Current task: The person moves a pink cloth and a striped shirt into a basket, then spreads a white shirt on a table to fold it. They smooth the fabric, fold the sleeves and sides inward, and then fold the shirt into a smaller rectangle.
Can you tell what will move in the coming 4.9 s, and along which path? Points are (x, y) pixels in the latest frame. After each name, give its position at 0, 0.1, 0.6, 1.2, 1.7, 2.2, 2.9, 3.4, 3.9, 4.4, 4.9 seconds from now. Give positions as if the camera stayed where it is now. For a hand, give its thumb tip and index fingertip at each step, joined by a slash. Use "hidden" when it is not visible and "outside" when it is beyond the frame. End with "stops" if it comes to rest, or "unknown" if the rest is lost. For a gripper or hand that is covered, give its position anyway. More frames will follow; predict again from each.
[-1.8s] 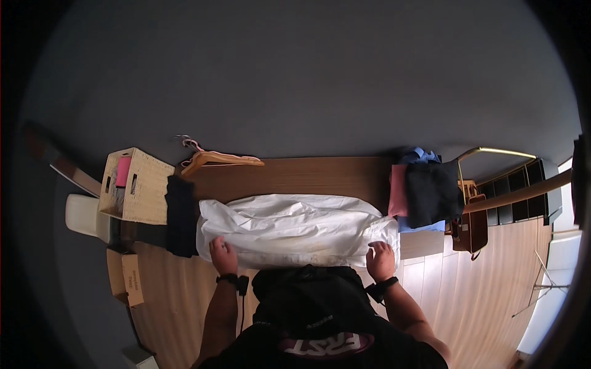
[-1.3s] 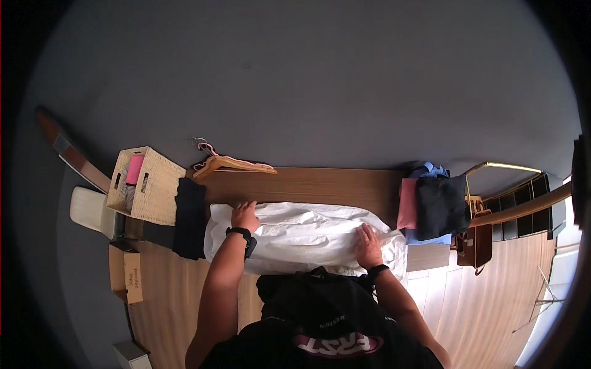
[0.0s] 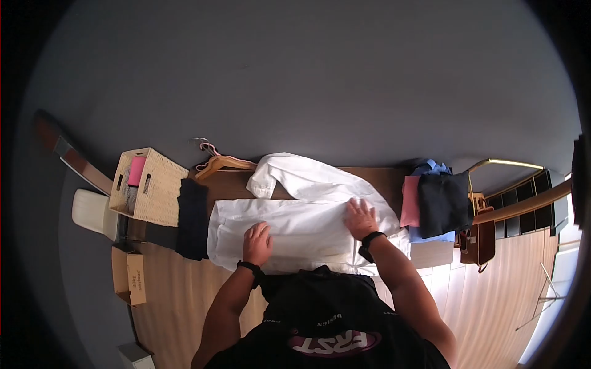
white long-sleeved shirt: (307, 229) (304, 227) (305, 225) (307, 223) (307, 215) (309, 219) (316, 224) stops
left hand: (270, 238)/(268, 227) (263, 239)/(257, 228) (250, 224)/(243, 210) (238, 201)/(231, 192) (234, 181)/(230, 178) (236, 192)/(228, 184) (261, 246)/(250, 230) (258, 235)/(246, 219) (248, 240)/(240, 227) (250, 257)/(241, 243) (246, 247)/(238, 233)

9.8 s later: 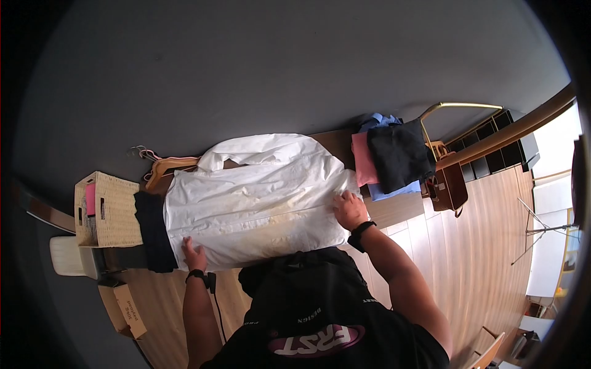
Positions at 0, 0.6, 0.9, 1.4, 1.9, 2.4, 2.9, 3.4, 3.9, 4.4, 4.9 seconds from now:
right hand: (337, 207)/(336, 198) (340, 207)/(342, 199) (341, 208)/(342, 199) (343, 205)/(343, 201) (341, 202)/(343, 199) (342, 197)/(346, 193) (344, 249)/(346, 255) (348, 243)/(351, 234) (345, 260)/(351, 250) (342, 244)/(349, 232) (337, 257)/(338, 251)

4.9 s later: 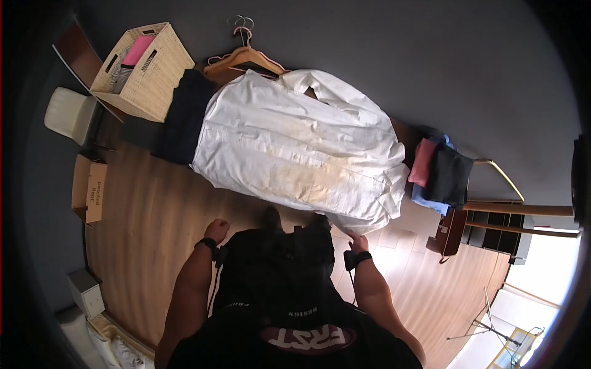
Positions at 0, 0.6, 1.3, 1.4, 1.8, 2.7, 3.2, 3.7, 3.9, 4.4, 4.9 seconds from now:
left hand: (228, 224)/(226, 223) (320, 242)/(321, 230) (345, 239)/(337, 232) (340, 242)/(334, 233) (345, 226)/(339, 222) (233, 203)/(235, 211) (220, 184)/(229, 184) (207, 181)/(207, 171) (203, 178)/(200, 164) (217, 184)/(210, 174) (214, 178)/(212, 177)
right hand: (348, 235)/(350, 231) (361, 228)/(358, 220) (359, 231)/(357, 223) (359, 230)/(355, 222) (351, 231)/(349, 220) (334, 229)/(332, 223) (348, 236)/(347, 228) (360, 238)/(356, 235) (354, 238)/(352, 232) (351, 249)/(352, 242) (355, 254)/(355, 246)

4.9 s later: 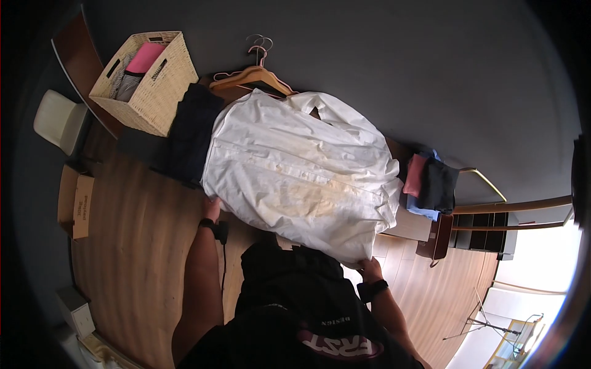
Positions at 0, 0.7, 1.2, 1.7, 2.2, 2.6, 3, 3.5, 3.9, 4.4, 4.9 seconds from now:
white long-sleeved shirt: (301, 175) (302, 177) (303, 180) (326, 146) (324, 151) (324, 151) (321, 151) (318, 150) (317, 163) (326, 168) (332, 167)
left hand: (219, 196)/(216, 194) (198, 186)/(199, 185) (206, 209)/(208, 207) (207, 102)/(218, 104) (211, 190)/(216, 192) (223, 174)/(225, 179) (221, 156)/(219, 161) (221, 147)/(218, 150) (207, 170)/(206, 178) (214, 163)/(210, 158) (365, 166)/(370, 163)
right hand: (360, 262)/(359, 254) (369, 256)/(367, 251) (362, 273)/(357, 273) (461, 160)/(459, 151) (383, 229)/(385, 226) (395, 206)/(393, 206) (394, 204)/(388, 204) (395, 213)/(389, 213) (398, 216)/(394, 218) (392, 217)/(392, 217) (388, 219)/(392, 220)

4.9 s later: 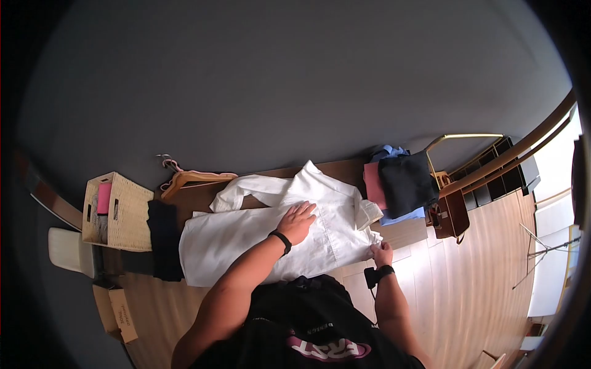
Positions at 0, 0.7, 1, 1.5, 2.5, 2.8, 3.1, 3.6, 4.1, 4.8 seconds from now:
white long-sleeved shirt: (286, 231) (288, 230) (287, 233) (288, 232) (290, 233) (281, 234) (277, 235) (276, 235) (277, 236) (279, 242)
left hand: (307, 224)/(312, 217) (262, 188)/(253, 175) (262, 193)/(257, 188) (324, 212)/(321, 201) (201, 242)/(198, 239) (196, 276)/(184, 276) (198, 276)/(196, 277) (190, 273)/(190, 275) (199, 278)/(202, 277) (190, 286)/(193, 283)

